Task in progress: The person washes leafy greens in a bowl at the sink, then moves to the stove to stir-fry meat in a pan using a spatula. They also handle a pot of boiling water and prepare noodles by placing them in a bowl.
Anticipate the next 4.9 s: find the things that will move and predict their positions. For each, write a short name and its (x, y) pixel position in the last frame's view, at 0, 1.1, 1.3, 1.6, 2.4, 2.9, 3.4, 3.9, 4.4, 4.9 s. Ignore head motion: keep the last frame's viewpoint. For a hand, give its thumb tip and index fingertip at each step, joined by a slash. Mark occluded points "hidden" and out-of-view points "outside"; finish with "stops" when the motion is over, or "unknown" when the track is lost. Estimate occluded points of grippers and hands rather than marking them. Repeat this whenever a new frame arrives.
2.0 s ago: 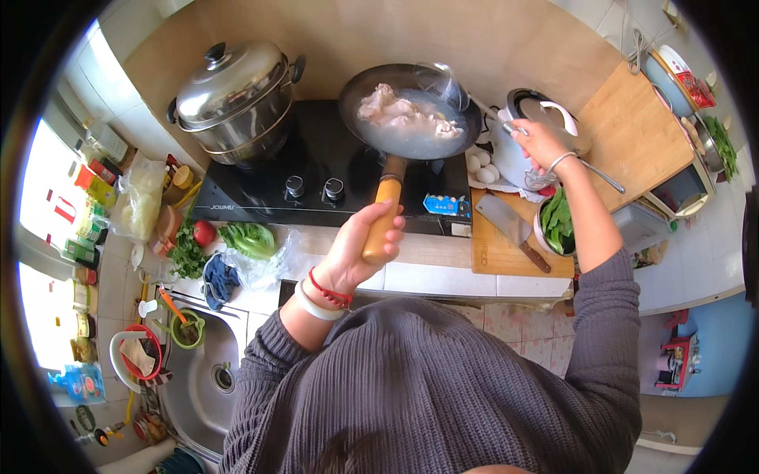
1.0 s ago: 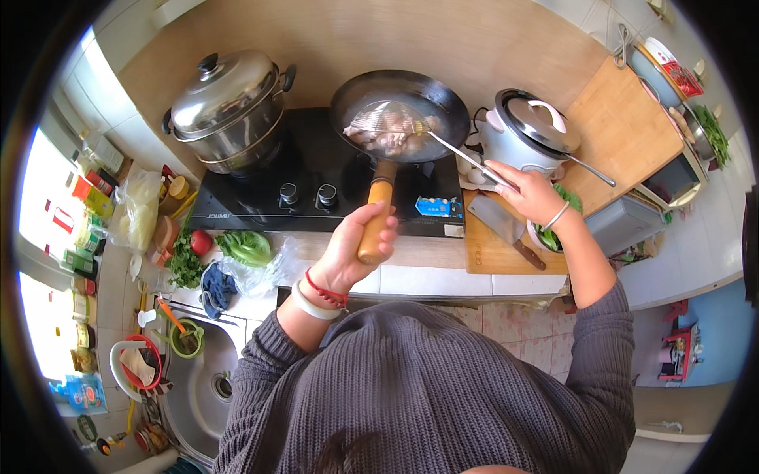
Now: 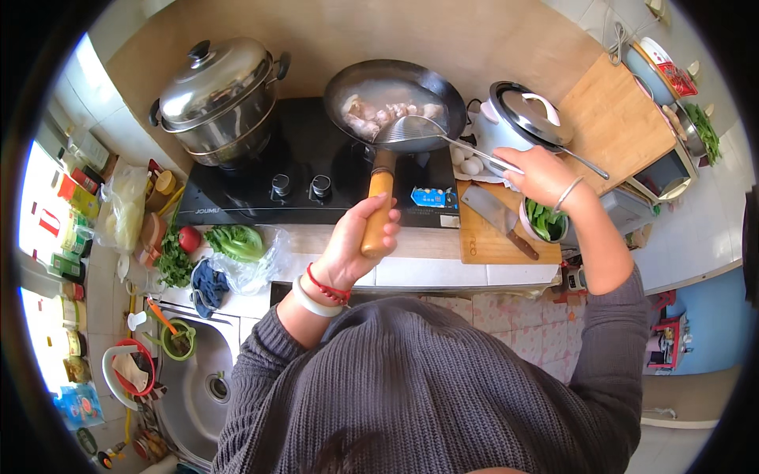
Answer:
black wok with wooden handle: (395, 107) (405, 109) (404, 109) (411, 109) (414, 108) stops
metal wire skimmer: (451, 140) (447, 126) (453, 113) (441, 123) (462, 122) (453, 110) (445, 130) (440, 140) (447, 138) (445, 101)
pale chicken pieces: (385, 116) (385, 111) (395, 117) (394, 112) (414, 121) (405, 122) (410, 117) (408, 107) (419, 104) (399, 113)
right hand: (508, 174)/(497, 154) (496, 163)/(487, 151) (510, 155)/(499, 135) (475, 154)/(469, 138) (523, 162)/(509, 140) (497, 143)/(487, 130) (503, 161)/(488, 145) (492, 175)/(480, 157) (499, 168)/(487, 148) (470, 115)/(458, 113)

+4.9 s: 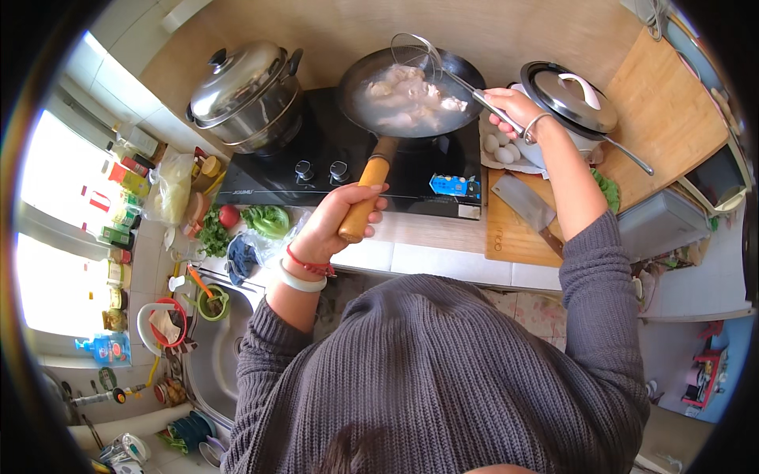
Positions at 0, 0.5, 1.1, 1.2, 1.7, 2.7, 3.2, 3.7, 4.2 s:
black wok with wooden handle: (410, 92) (406, 93) (401, 92) (397, 94) (405, 88) (401, 91) (393, 93) stops
metal wire skimmer: (460, 82) (430, 110) (494, 89) (498, 109) (458, 105) (434, 101) (447, 116) (490, 101) (437, 115)
pale chicken pieces: (412, 97) (406, 103) (405, 109) (398, 107) (396, 97) (383, 99) (388, 112) (377, 108) (383, 97)
right hand: (487, 96)/(478, 94) (487, 153)/(476, 128) (584, 156)/(570, 128) (586, 159)/(570, 133) (510, 149)/(507, 136) (463, 117)/(458, 121) (500, 165)/(495, 138) (573, 171)/(562, 143) (498, 156)/(491, 136)

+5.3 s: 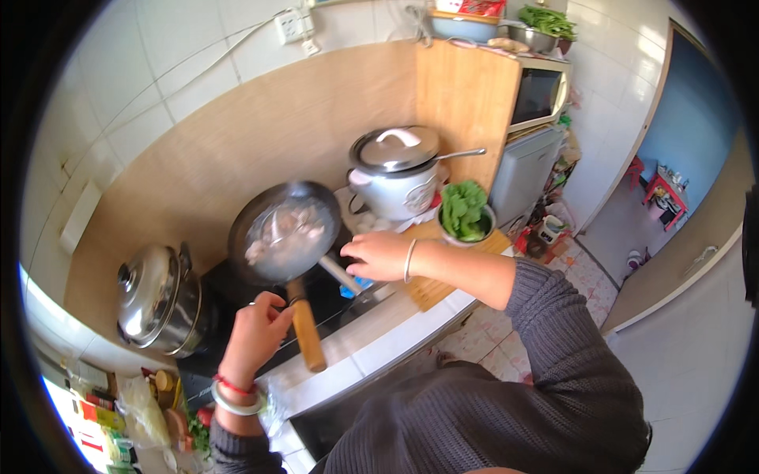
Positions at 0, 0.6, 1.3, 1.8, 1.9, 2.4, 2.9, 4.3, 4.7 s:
yellow plastic basin: (465, 17) (465, 17) (470, 19) (470, 13) (471, 15) (476, 7) (481, 5) (465, 26) (465, 26)
red and white food packet: (472, 6) (472, 6) (467, 4) outside outside outside outside (472, 5) (472, 5)
stainless steel bowl: (463, 28) (463, 28) (463, 28) (463, 28) (463, 28) (463, 28) (459, 27) (420, 157) outside
left hand: (291, 312)/(284, 309) (484, 65)/(478, 52) (445, 13)/(439, 16) (444, 0)/(441, 4) outside/(444, 3) outside (442, 17)/(438, 19) (365, 214)/(336, 191) outside
right hand: (352, 271)/(348, 255) (524, 47)/(517, 45) (484, 14)/(482, 22) (484, 4)/(482, 10) (484, 5)/(482, 11) outside outside (483, 91)/(464, 105) (351, 430)/(337, 430)

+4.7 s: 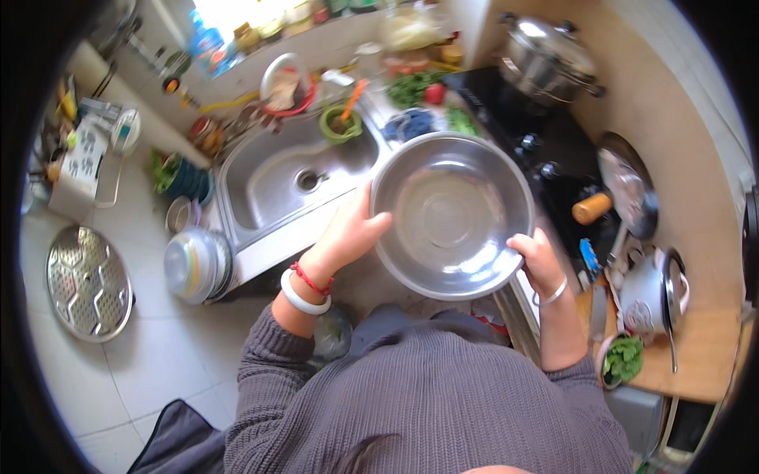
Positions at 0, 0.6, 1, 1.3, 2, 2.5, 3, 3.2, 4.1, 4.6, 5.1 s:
stainless steel bowl: (452, 216) (334, 171) (308, 153) (299, 146) (292, 158) (271, 182) (297, 185) (305, 188) (308, 180) (319, 185) (317, 174)
domed steel lid with black knob: (554, 47) (554, 47) (554, 47) (554, 47) (554, 47) (554, 47) (554, 47) (554, 47) (554, 47) (554, 47) (563, 61)
left hand: (387, 214)/(385, 179) (301, 200)/(290, 187) (287, 180)/(280, 176) (280, 172)/(274, 170) (268, 176)/(262, 170) (254, 158)/(253, 159) (271, 199)/(270, 192) (281, 201)/(278, 194) (290, 198)/(285, 192) (299, 198)/(294, 192) (298, 168)/(292, 163)
right hand: (512, 240)/(501, 225) (371, 151)/(367, 155) (364, 87)/(360, 94) (352, 71)/(354, 76) (356, 109)/(352, 95) (356, 114)/(353, 100) (389, 126)/(387, 122) (445, 134)/(444, 131) (529, 133)/(536, 138) (552, 36)/(561, 43) (566, 33)/(578, 34)

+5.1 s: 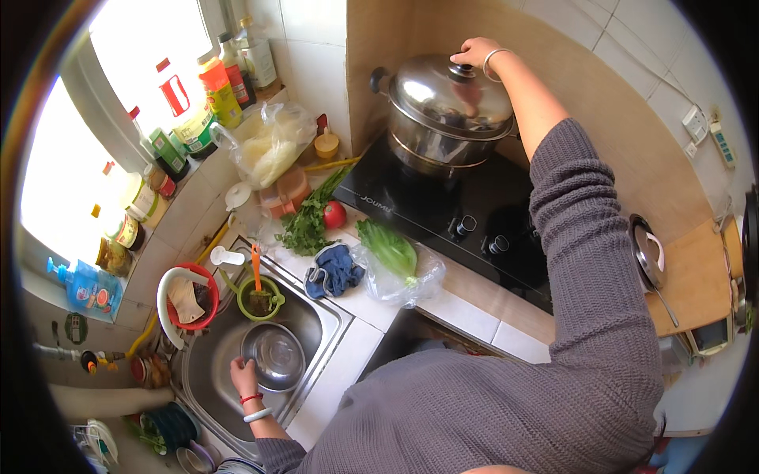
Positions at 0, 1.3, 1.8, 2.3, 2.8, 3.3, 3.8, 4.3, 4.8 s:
domed steel lid with black knob: (454, 92) (470, 67) (467, 79) (463, 95) (508, 106) (580, 197) (576, 206) (569, 200) (575, 204)
left hand: (251, 361)/(242, 356) (361, 80)/(361, 79) (341, 89)/(343, 85) (330, 99)/(333, 90) (309, 127)/(313, 115) (317, 125)/(321, 115) (334, 134)/(340, 122) (338, 143)/(341, 132) (343, 145)/(347, 133)
right hand: (452, 61)/(463, 52) (514, 26)/(516, 43) (502, 25)/(506, 38) (485, 35)/(492, 42) (527, 40)/(531, 43) (592, 157)/(600, 158) (585, 171)/(595, 176) (582, 163)/(594, 172) (585, 166)/(595, 180)

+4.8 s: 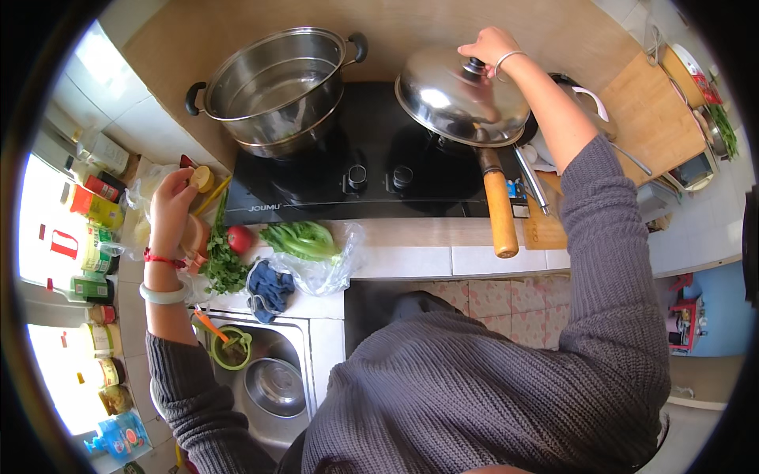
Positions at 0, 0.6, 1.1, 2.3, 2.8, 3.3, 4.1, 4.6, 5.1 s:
domed steel lid with black knob: (463, 95) (455, 83) (445, 101) (445, 101) (445, 101) (445, 101) (445, 101) (445, 101) hidden
large steel pot with black handles: (277, 90) (277, 90) (277, 90) (227, 229) (281, 378) (317, 382) (318, 388) (313, 383) (307, 385)
left hand: (192, 187)/(192, 171) (203, 174)/(203, 160) (197, 107)/(180, 103) (142, 289)/(150, 296) (239, 446)/(250, 441) (304, 452)/(315, 446) (314, 455)/(325, 444) (309, 453)/(319, 444) (311, 452)/(318, 445)
right hand: (460, 49)/(481, 57) (449, 46)/(475, 54) (372, 32)/(379, 36) (281, 98)/(291, 101) (271, 255)/(283, 256) (281, 284)/(283, 278) (243, 293)/(245, 290) (232, 291)/(235, 281) (217, 304)/(223, 292)

